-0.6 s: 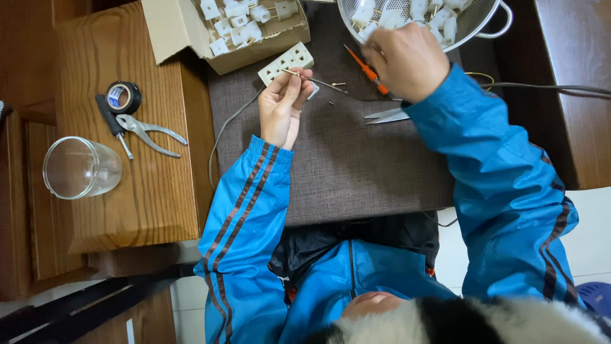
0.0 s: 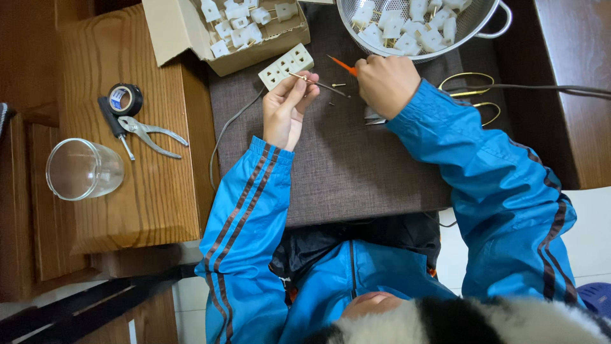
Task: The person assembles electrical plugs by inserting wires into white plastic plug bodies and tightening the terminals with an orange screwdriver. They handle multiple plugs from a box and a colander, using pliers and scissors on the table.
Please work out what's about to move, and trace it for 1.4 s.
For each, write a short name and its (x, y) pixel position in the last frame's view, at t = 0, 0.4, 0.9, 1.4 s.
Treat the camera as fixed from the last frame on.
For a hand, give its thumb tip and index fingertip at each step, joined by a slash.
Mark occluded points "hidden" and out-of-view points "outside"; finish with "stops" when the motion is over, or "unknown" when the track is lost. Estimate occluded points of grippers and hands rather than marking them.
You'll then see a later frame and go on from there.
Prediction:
orange screwdriver: (353, 71) (353, 24) (361, 43) (352, 56)
right hand: (366, 75)/(370, 76) (361, 22)/(359, 16) (374, 23)/(377, 22) (359, 42)/(361, 39)

